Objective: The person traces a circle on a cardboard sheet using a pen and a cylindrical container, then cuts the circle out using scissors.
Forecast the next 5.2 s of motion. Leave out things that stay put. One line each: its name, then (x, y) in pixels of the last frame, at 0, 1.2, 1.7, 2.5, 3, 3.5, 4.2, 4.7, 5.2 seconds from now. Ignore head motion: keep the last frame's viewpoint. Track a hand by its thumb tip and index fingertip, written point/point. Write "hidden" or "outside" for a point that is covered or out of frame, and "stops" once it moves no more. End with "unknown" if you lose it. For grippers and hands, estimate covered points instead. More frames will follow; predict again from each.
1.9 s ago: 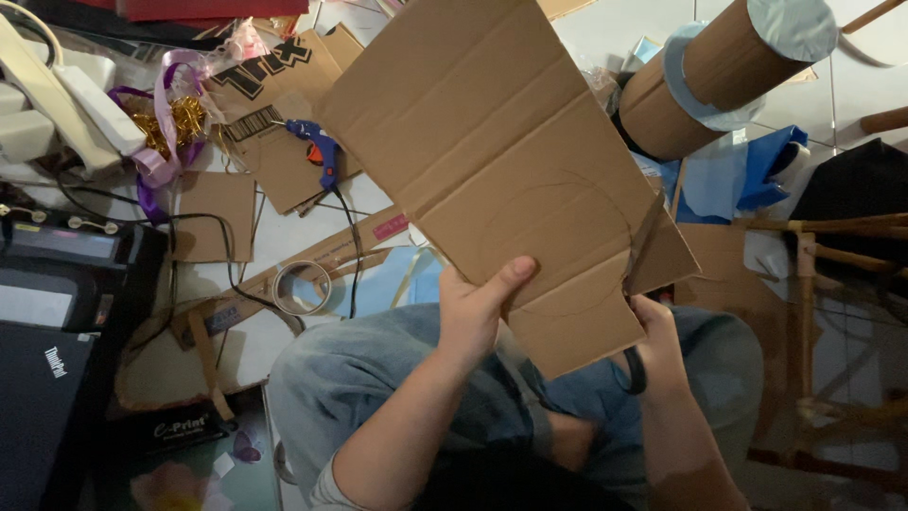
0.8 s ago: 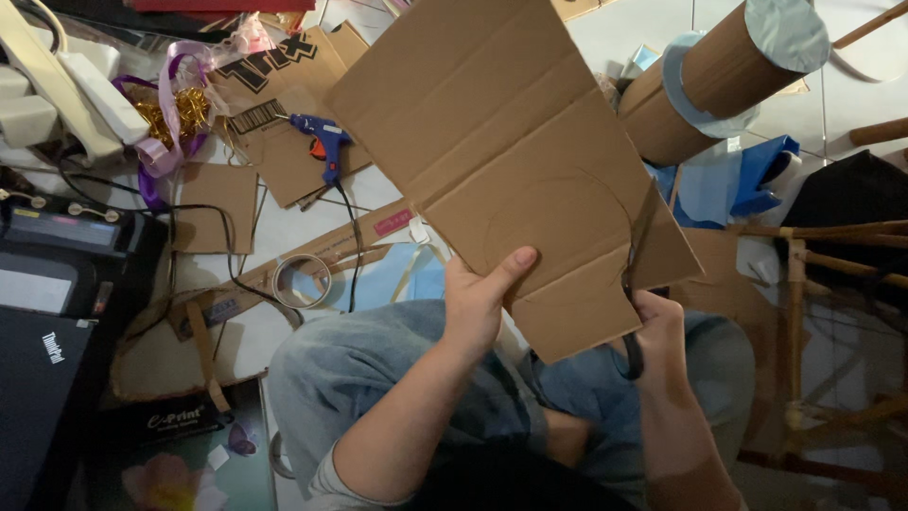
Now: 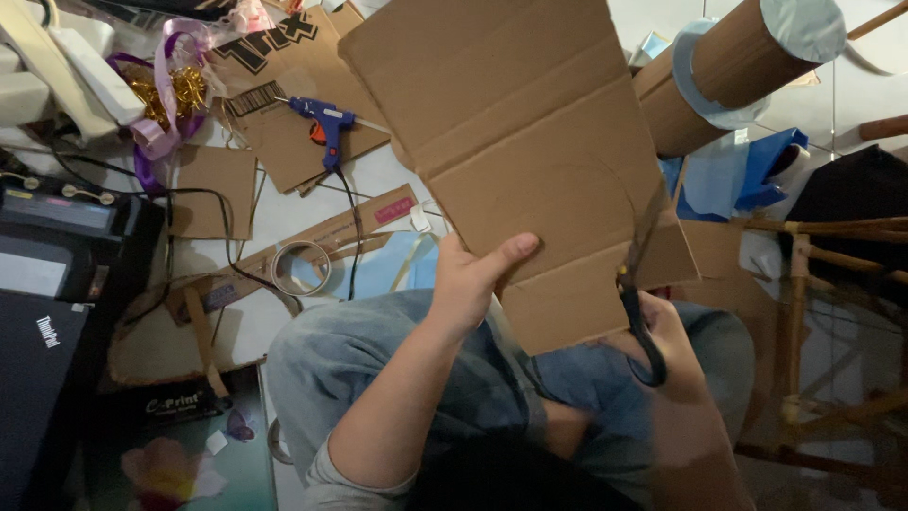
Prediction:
cardboard sheet with traced circle: (525, 165) (543, 170) (557, 173) (557, 179) (564, 182) (572, 196) (583, 198) (635, 173) (626, 179)
black-handled scissors: (626, 281) (631, 287) (626, 287) (620, 293) (625, 293) (617, 303) (616, 307) (631, 286) (628, 288)
left hand: (536, 243)/(523, 224) (546, 248)/(532, 241) (546, 260)/(535, 248) (542, 265)/(536, 245) (539, 272)/(535, 248) (532, 285)/(532, 264) (531, 286)/(528, 264) (531, 240)/(513, 178) (525, 248)/(509, 181)
right hand: (587, 337)/(603, 326) (596, 348)/(621, 351) (585, 347)/(604, 339) (590, 347)/(601, 342) (593, 352)/(607, 344) (588, 359)/(601, 352) (594, 363)/(608, 359) (591, 335)/(601, 329) (593, 339)/(604, 333)

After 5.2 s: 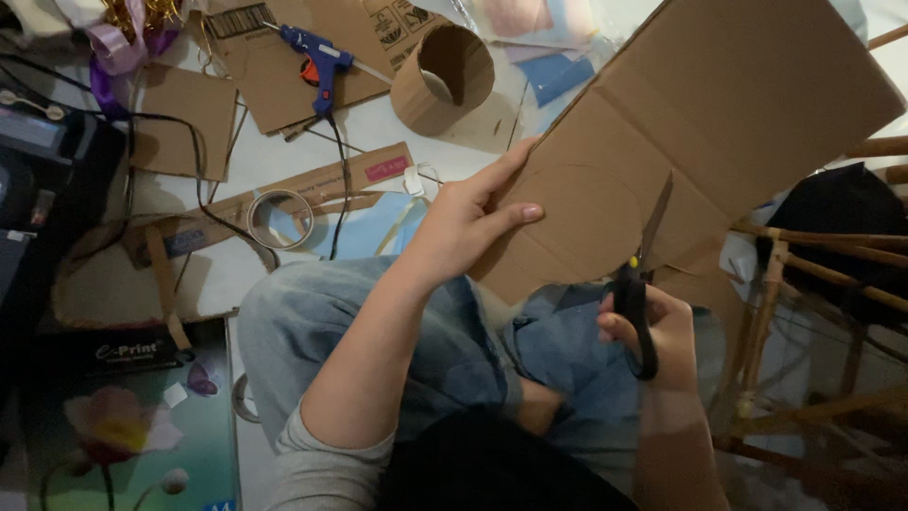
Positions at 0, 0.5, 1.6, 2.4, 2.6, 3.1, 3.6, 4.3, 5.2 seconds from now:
cardboard sheet with traced circle: (667, 156) (659, 167) (641, 185) (632, 209) (630, 207) (627, 216) (624, 230) (618, 236) (622, 172)
black-handled scissors: (633, 274) (630, 284) (625, 285) (611, 286) (614, 286) (615, 295) (615, 305) (607, 304) (608, 240)
left hand: (545, 219)/(536, 144) (547, 228)/(541, 153) (535, 237)/(537, 164) (530, 246)/(542, 179) (527, 247)/(539, 179) (526, 251)/(541, 184) (526, 259)/(548, 199) (529, 261)/(555, 205) (581, 199)/(561, 205)
right hand: (591, 322)/(601, 317) (592, 334)/(608, 333) (592, 338)/(603, 333) (582, 336)/(594, 336) (582, 338)/(595, 334) (587, 347)/(605, 348) (594, 360)/(614, 357) (594, 356)/(607, 360) (564, 286)/(577, 303)

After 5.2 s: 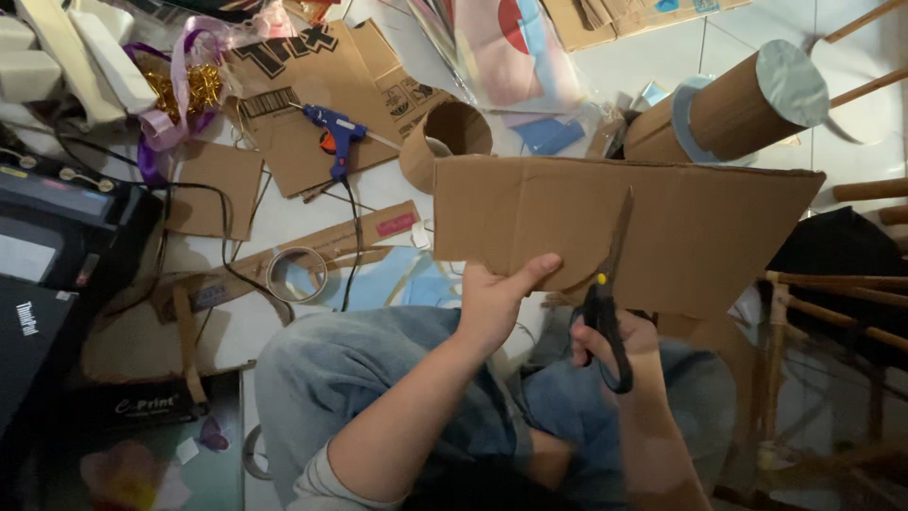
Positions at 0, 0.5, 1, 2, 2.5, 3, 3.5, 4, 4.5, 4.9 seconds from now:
cardboard sheet with traced circle: (603, 230) (594, 225) (584, 226) (589, 225) (584, 222) (584, 223) (585, 228) (582, 237) stops
left hand: (568, 254)/(552, 260) (558, 252)/(544, 255) (555, 249)/(541, 247) (552, 250)/(539, 240) (549, 249)/(537, 241) (555, 253)/(541, 244) (561, 260)/(549, 256) (558, 263)/(541, 257) (555, 261)/(542, 250) (552, 261)/(530, 244)
right hand: (562, 333)/(575, 350) (568, 332)/(583, 340) (565, 325)/(573, 344) (569, 329)/(577, 329) (569, 325)/(579, 346) (583, 331)/(592, 335) (580, 328)/(592, 337) (581, 338)/(590, 348) stops

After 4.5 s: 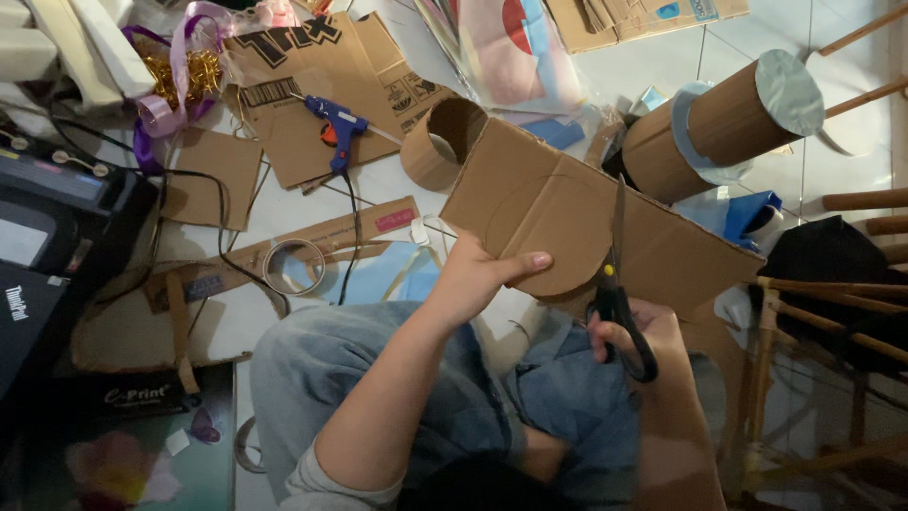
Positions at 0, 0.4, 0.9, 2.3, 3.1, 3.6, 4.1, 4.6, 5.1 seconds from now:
cardboard sheet with traced circle: (585, 230) (589, 234) (578, 230) (559, 225) (554, 227) (558, 230) (583, 221) (578, 222) (576, 228)
black-handled scissors: (609, 281) (612, 285) (613, 283) (616, 287) stops
left hand: (561, 258)/(547, 247) (557, 258)/(533, 241) (560, 266)/(542, 244) (552, 277)/(543, 252) (546, 290)/(538, 264) (547, 291)/(539, 252) (537, 253)/(526, 218) (535, 253)/(526, 219) (536, 262)/(532, 231)
right hand: (586, 331)/(597, 342) (579, 331)/(596, 343) (584, 328)/(589, 329) (586, 339)/(596, 338) (581, 347)/(592, 341) (583, 349)/(600, 355) (584, 344)/(594, 345) (581, 337)/(596, 344) (575, 343)/(592, 347)

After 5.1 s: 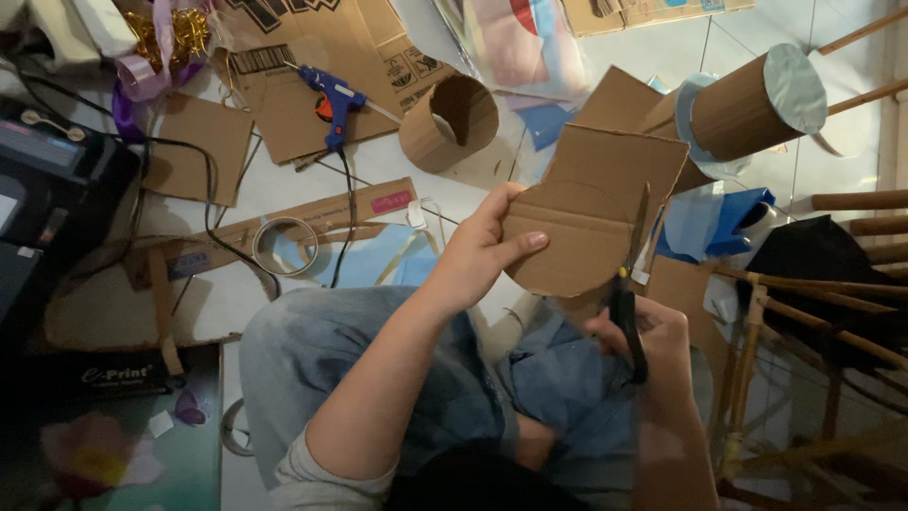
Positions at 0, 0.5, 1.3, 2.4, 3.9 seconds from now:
cardboard sheet with traced circle: (593, 213) (580, 222) (591, 201) (590, 213) (566, 236)
left hand: (549, 247)/(546, 214) (543, 252)/(544, 218) (557, 242)/(543, 220) (556, 255)/(537, 243) (544, 267)/(532, 251)
right hand: (582, 330)/(598, 335) (579, 341)/(593, 338) (571, 316)/(581, 318) (577, 319)/(590, 322) (577, 322)/(586, 328)

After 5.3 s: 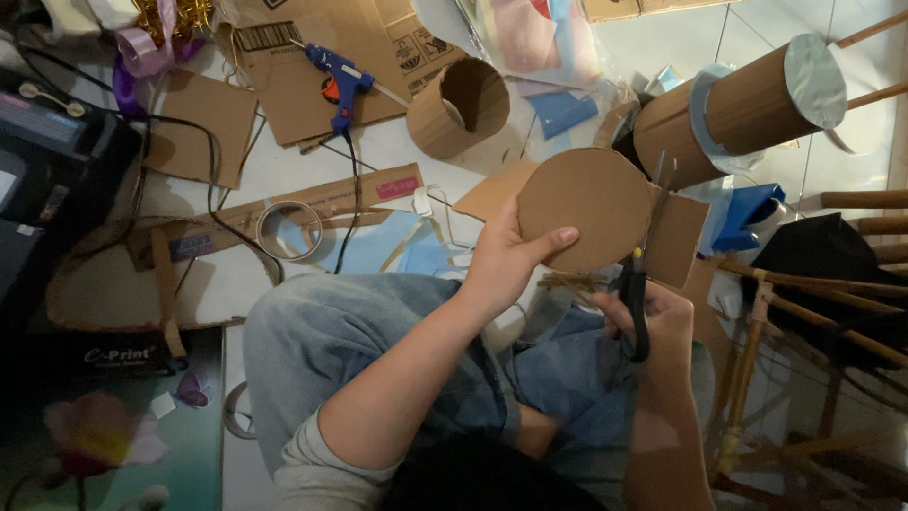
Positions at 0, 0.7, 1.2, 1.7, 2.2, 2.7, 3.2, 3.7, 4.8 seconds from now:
black-handled scissors: (636, 264) (618, 271) (630, 262) (630, 260) (628, 259) (636, 257) (624, 260) (626, 261) (632, 259)
left hand: (575, 239)/(558, 200) (563, 227)/(541, 184) (567, 230)/(545, 190) (567, 232)/(543, 190) (567, 232)/(543, 191) (572, 235)/(553, 191) (561, 229)/(538, 190) (563, 232)/(541, 188) (571, 233)/(553, 192)
right hand: (593, 301)/(610, 318) (581, 319)/(588, 317) (591, 307)/(595, 313) (592, 309)/(604, 315) (596, 302)/(607, 315) (600, 307)/(611, 309) (589, 308)/(598, 313) (594, 307)/(603, 316) (591, 297)/(607, 315)

